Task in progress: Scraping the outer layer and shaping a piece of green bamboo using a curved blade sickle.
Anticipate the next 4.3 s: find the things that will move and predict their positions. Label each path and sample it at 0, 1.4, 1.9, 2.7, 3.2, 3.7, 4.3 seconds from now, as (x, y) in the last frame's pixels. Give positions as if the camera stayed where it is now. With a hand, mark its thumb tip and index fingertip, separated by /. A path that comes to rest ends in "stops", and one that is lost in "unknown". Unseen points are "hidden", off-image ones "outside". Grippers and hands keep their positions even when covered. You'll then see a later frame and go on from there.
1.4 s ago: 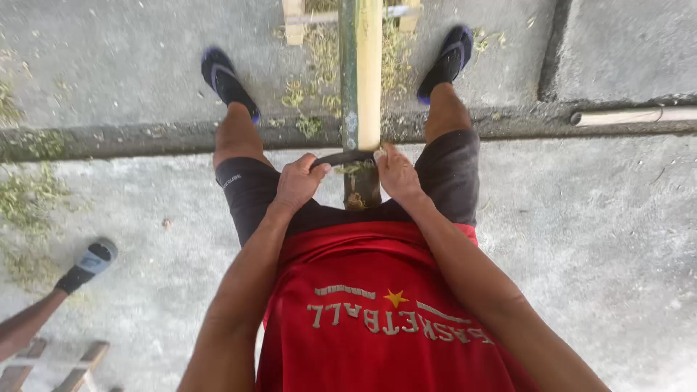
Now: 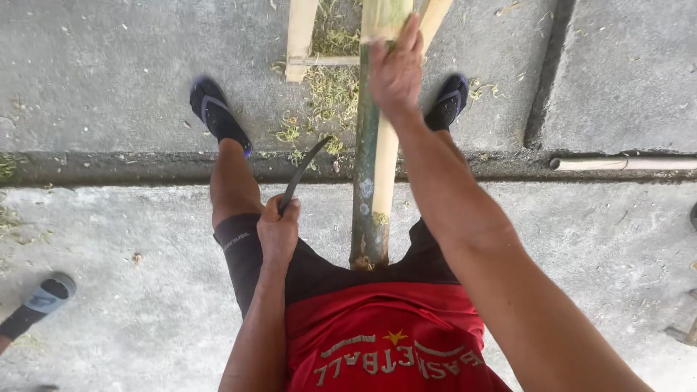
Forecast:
curved sickle: (296, 176) (362, 96) (362, 78) (361, 68) (364, 90) (369, 72) (367, 95)
left hand: (293, 202)/(293, 203) (337, 76)/(342, 81) (346, 61)/(345, 73) (341, 51)/(344, 55) (343, 64)/(346, 74) (342, 72)/(347, 74) (346, 72)/(349, 77)
right hand: (374, 33)/(420, 13) (435, 68)/(455, 51) (436, 68)/(424, 70) (433, 61)/(443, 41) (434, 57)/(432, 38) (429, 57)/(424, 47) (432, 51)/(419, 44)

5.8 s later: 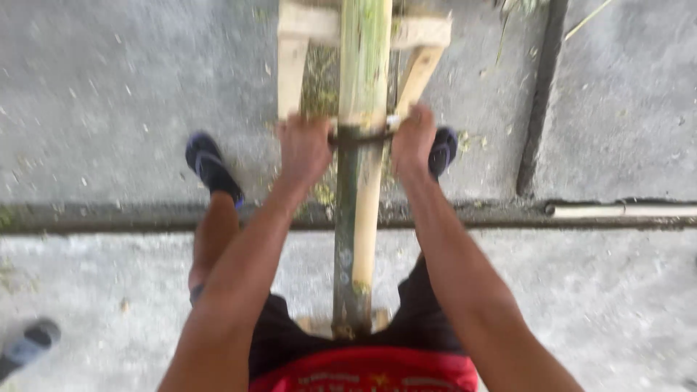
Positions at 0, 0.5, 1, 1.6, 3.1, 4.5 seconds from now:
curved sickle: (351, 140) (352, 144) (348, 152) (355, 133) (340, 121) (348, 125)
right hand: (417, 115)/(410, 108) (418, 116)/(416, 101) (415, 121)/(416, 109) (418, 116)/(416, 97) (390, 102)/(399, 77) (403, 107)/(409, 103)

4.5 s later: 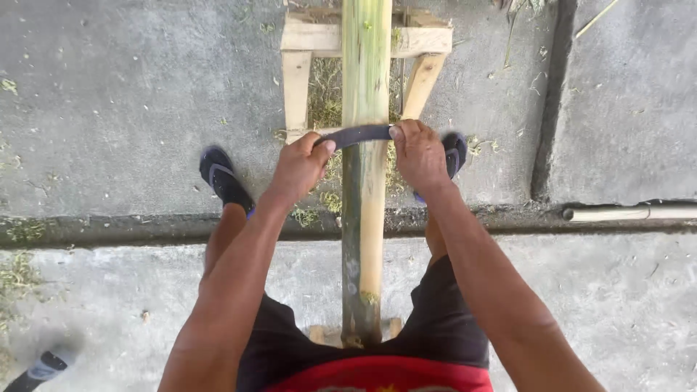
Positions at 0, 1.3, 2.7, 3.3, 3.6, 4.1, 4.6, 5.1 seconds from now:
curved sickle: (344, 137) (256, 222) (354, 116) (353, 109) (284, 67) (320, 136) (256, 284) (293, 259)
left hand: (332, 127)/(330, 129) (253, 249)/(260, 258) (333, 119)/(333, 124) (332, 119)/(334, 124) (281, 97)/(287, 101) (308, 172)/(308, 180) (265, 320)/(264, 319) (300, 285)/(297, 286)
right hand: (400, 117)/(407, 112) (355, 104)/(405, 83) (332, 216)/(385, 191) (332, 213)/(383, 189) (332, 210)/(385, 186) (340, 204)/(393, 177) (350, 202)/(397, 175) (351, 285)/(378, 255)

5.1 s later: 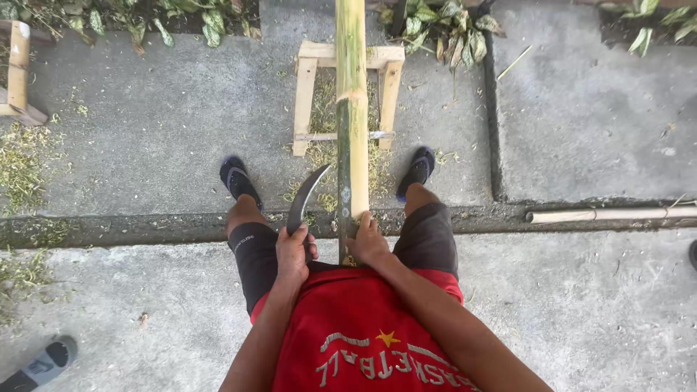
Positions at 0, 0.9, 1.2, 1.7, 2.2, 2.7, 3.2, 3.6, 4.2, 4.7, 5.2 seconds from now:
curved sickle: (300, 203) (293, 207) (303, 204) (311, 210) (326, 213) (327, 214) (320, 210) (323, 211) (322, 211) (286, 177) (274, 191)
green bamboo pole: (352, 131) (352, 149) (346, 155) (355, 154) (352, 137) (347, 141) (346, 143) (344, 143) (347, 145) (348, 142) (349, 148)
left hand: (305, 226)/(302, 229) (305, 226)/(303, 224) (317, 221)/(313, 219) (327, 229)/(322, 226) (332, 217)/(332, 219) (332, 218)/(338, 222) (326, 222)/(330, 225) (330, 218)/(336, 220) (328, 219)/(330, 223) (296, 203)/(292, 202) (279, 212)/(284, 219)
right hand: (346, 241)/(367, 217) (349, 225)/(359, 202) (357, 223)/(359, 222) (353, 227)/(364, 220) (333, 243)/(368, 215) (329, 236)/(359, 208) (337, 242)/(353, 210) (337, 236)/(353, 208) (339, 238)/(352, 210) (340, 224)/(361, 219) (346, 211)/(357, 186)

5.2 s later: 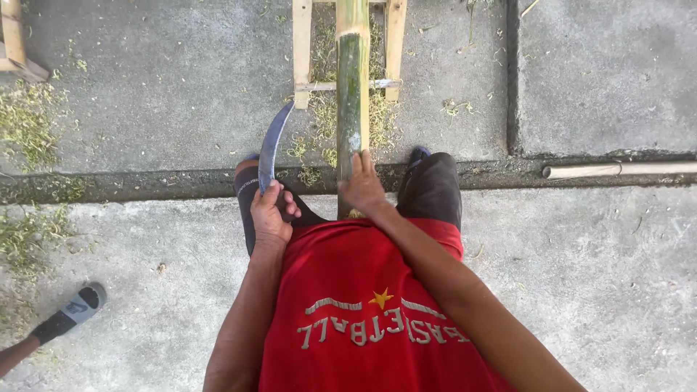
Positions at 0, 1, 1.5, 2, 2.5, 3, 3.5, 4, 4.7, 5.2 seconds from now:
curved sickle: (267, 158) (265, 180) (261, 182) (261, 176) (268, 174) (286, 163) (275, 156) (279, 172) (264, 175) (264, 172)
left hand: (273, 181)/(279, 188) (270, 209)/(275, 212) (270, 207)/(274, 210) (271, 202)/(273, 207) (277, 200)/(277, 204) (283, 184)/(292, 192) (280, 187)/(286, 188) (281, 195)/(287, 203) (269, 198)/(274, 204) (272, 197)/(275, 203)
right hand: (346, 179)/(358, 152) (376, 146)/(375, 145) (373, 121)/(383, 107) (365, 124)/(378, 103) (374, 122)/(383, 103) (370, 163)/(371, 144) (351, 216)/(343, 203) (376, 199)/(372, 191) (377, 178)/(379, 163) (383, 173)/(376, 146)

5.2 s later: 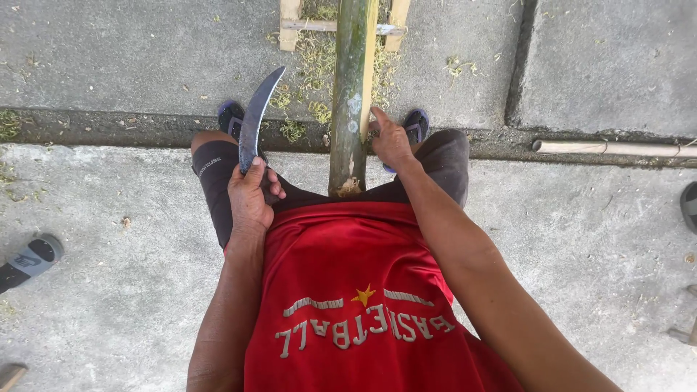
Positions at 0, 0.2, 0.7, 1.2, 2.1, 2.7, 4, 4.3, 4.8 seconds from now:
curved sickle: (251, 128) (252, 130) (254, 132) (252, 130) (257, 130) (256, 126) (263, 124) (264, 127) (271, 127)
green bamboo pole: (353, 76) (353, 76) (353, 76) (353, 76) (353, 76) (353, 76) (349, 52) (357, 38) (356, 31)
left hand: (259, 159)/(262, 165) (261, 160)/(262, 165) (263, 161)/(262, 168) (265, 159)/(263, 164) (268, 158)/(266, 164) (269, 153)/(266, 158) (272, 153)/(271, 157) (275, 154)/(274, 158) (281, 152)/(279, 155)
right hand: (381, 138)/(376, 106) (376, 137)/(378, 109) (369, 142)/(376, 115) (371, 140)/(377, 112) (370, 142)/(380, 119) (368, 133)/(374, 118) (330, 158)/(376, 134) (331, 156)/(375, 136) (329, 157)/(365, 139)

